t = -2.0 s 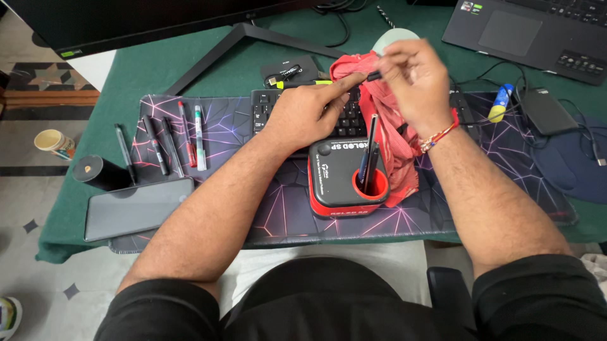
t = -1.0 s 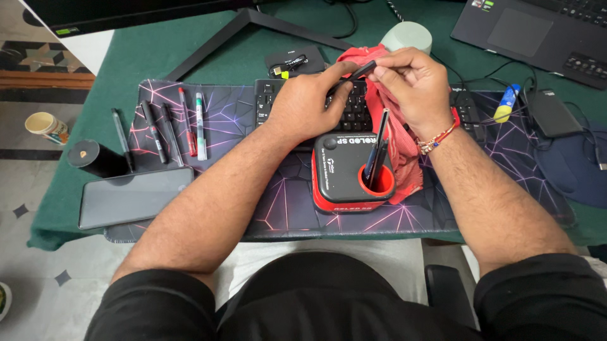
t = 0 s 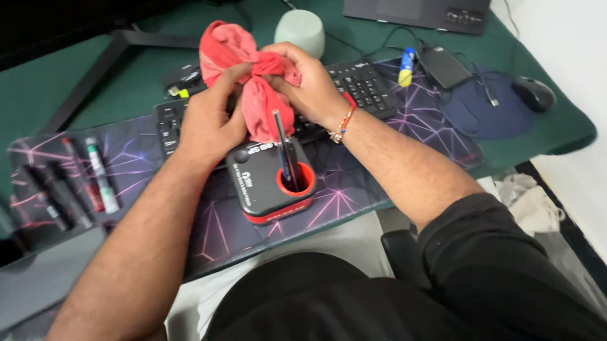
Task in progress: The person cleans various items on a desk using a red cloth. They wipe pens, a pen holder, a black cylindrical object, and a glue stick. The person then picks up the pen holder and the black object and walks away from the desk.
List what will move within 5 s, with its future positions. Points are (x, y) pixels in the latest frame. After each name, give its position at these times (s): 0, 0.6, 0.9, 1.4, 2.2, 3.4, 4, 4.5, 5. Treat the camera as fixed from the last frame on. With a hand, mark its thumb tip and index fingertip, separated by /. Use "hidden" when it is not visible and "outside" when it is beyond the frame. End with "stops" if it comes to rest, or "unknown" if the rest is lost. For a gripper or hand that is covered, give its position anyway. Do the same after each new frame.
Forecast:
red cloth: (249, 78) (247, 88) (246, 113) (236, 121) (236, 90) (240, 103) (234, 98) (242, 110) (241, 105)
slim black pen: (217, 66) (209, 60) (246, 82) (206, 71) hidden (201, 91) (279, 172) (281, 166) (281, 166)
left hand: (246, 94)/(249, 62) (210, 68)/(211, 62) (243, 86)/(244, 83) (197, 65)/(204, 66) (247, 101)/(244, 91) (149, 60)/(118, 36) (268, 155)/(272, 119) (225, 123)/(218, 91) (101, 195)/(69, 200)
right hand: (266, 79)/(261, 56) (259, 93)/(257, 51) (241, 114)/(236, 75) (248, 120)/(232, 94) (257, 92)/(256, 69) (264, 100)/(255, 82) (257, 107)/(253, 85) (257, 105)/(254, 90) (260, 102)/(260, 83)

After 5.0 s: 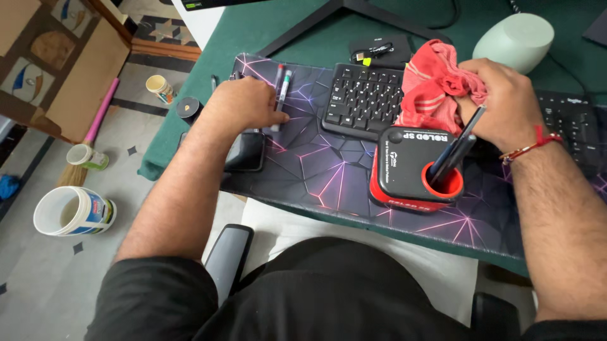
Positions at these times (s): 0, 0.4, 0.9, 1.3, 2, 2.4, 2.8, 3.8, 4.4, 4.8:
red cloth: (436, 87) (437, 88) (477, 65) (443, 68) (425, 98) (437, 87) (472, 73) (463, 65) (450, 77) (451, 89)
white and green pen: (283, 97) (290, 91) (373, 35) (430, 63) (364, 34) (426, 91) (425, 70) (420, 103) (438, 156) (428, 152)
left hand: (282, 121)/(262, 115) (287, 122)/(267, 109) (374, 52)/(366, 37) (435, 73)/(440, 58) (344, 2)/(359, 6) (423, 88)/(417, 92) (417, 76)/(413, 81) (428, 81)/(426, 42) (433, 123)/(440, 116) (314, 56)/(294, 62)
right hand: (450, 92)/(462, 73) (455, 96)/(464, 74) (497, 61)/(522, 49) (434, 98)/(455, 55) (450, 91)/(462, 75) (446, 101)/(447, 73) (488, 71)/(496, 48) (476, 68)/(480, 60) (476, 71)/(482, 62) (494, 68)/(505, 80)

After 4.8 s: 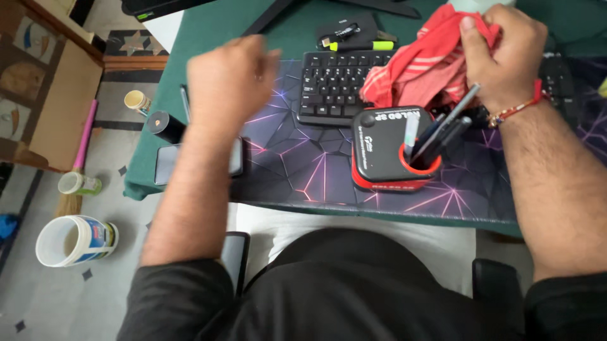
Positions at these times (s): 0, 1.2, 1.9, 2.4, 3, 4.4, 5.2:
red cloth: (432, 62) (414, 34) (452, 36) (411, 39) (408, 60) (416, 66) (402, 76)
red pen: hidden outside (404, 34) (375, 44) (375, 25) hidden (396, 42)
left hand: (276, 53)/(256, 63) (402, 45)/(400, 24) (398, 44)/(394, 37) (392, 50)/(396, 27) (364, 11)/outside (390, 64)/(399, 46) (399, 45)/(397, 38)
right hand: (473, 31)/(488, 42) (418, 31)/(411, 8) (471, 4)/outside (412, 66)/(423, 14) (426, 63)/(425, 46) (437, 59)/(431, 28) (402, 81)/(409, 62)

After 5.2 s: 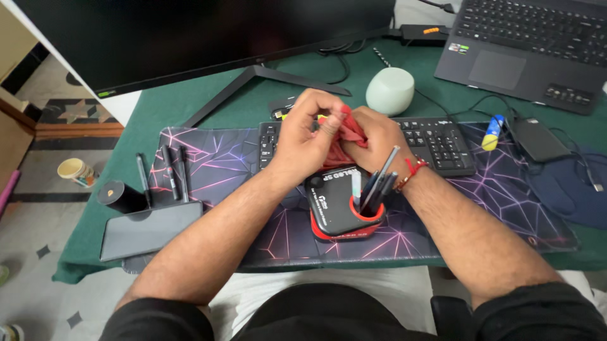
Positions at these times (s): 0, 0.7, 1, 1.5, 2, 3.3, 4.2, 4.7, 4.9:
red cloth: (345, 137) (340, 137) (359, 127) (360, 133) (364, 136) (359, 126) (328, 118) (342, 102) (332, 113)
red pen: (340, 114) (324, 102) (332, 130) (342, 161) (351, 187) stops
black pen with translucent barrel: (183, 173) (183, 173) (183, 173) (183, 173) (183, 173) hidden hidden (318, 106) (314, 104)
black and red pen holder: (344, 203) (344, 203) (344, 203) (344, 203) (338, 204) (341, 190) stops
left hand: (342, 115)/(340, 111) (321, 96)/(319, 92) (324, 112)/(317, 91) (371, 192)/(378, 180) (333, 251)/(315, 157) (196, 141)/(179, 144) (309, 115)/(312, 96) (313, 110)/(311, 103) (314, 118)/(310, 108)
right hand: (345, 141)/(349, 127) (353, 137)/(355, 123) (362, 118)/(375, 111) (363, 120)/(376, 108) (369, 120)/(379, 108) (358, 140)/(370, 99) (335, 116)/(327, 93) (359, 92)/(350, 68) (335, 114)/(327, 98)

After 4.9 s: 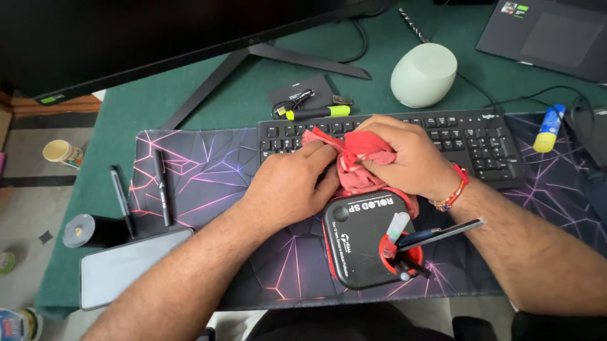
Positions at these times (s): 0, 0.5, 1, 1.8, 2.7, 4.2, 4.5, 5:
red cloth: (360, 161) (356, 137) (347, 168) (366, 160) (370, 133) (359, 163) (358, 161) (351, 162)
black pen with translucent barrel: (338, 152) (321, 154) (305, 140) (266, 116) (340, 141) (329, 183) (376, 229) (383, 243)
left hand: (339, 173)/(334, 157) (331, 155)/(329, 143) (309, 139)/(308, 140) (272, 116)/(277, 116) (332, 152)/(331, 146) (314, 176)/(311, 157) (370, 232)/(368, 194) (403, 304)/(417, 221)
right hand: (364, 161)/(354, 143) (367, 143)/(367, 109) (354, 168)/(343, 148) (374, 154)/(364, 134) (387, 135)/(381, 97) (367, 149)/(355, 129) (363, 153)/(355, 131) (360, 155)/(355, 136)

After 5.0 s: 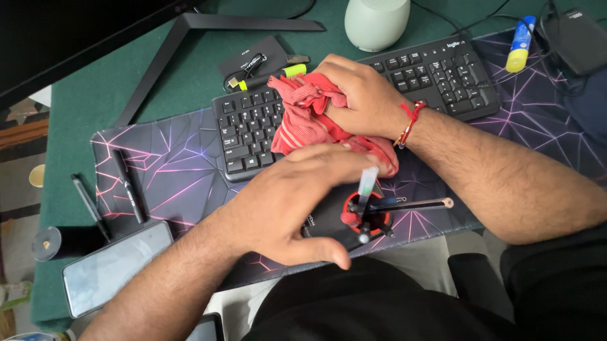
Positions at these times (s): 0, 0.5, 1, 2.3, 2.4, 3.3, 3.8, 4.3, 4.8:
red cloth: (311, 116) (303, 127) (297, 123) (264, 134) stops
black pen with white markings and metal clip: (129, 187) (129, 187) hidden (272, 80) (270, 78) (284, 83) (268, 82) (245, 87) (240, 84)
left hand: (358, 260)/(369, 170) (242, 165)/(242, 127) (106, 146)/(86, 125) (229, 85)/(205, 63) (229, 83)/(205, 65) (254, 101)/(240, 99) (237, 92)/(223, 81) (215, 83)/(193, 59) (224, 86)/(200, 56)
right hand: (319, 106)/(310, 84) (327, 112)/(309, 86) (322, 101)/(304, 73) (309, 87)/(320, 72) (310, 85)/(321, 70) (328, 73)/(342, 55) (321, 75)/(330, 64) (295, 104)/(304, 95) (293, 112)/(299, 106)

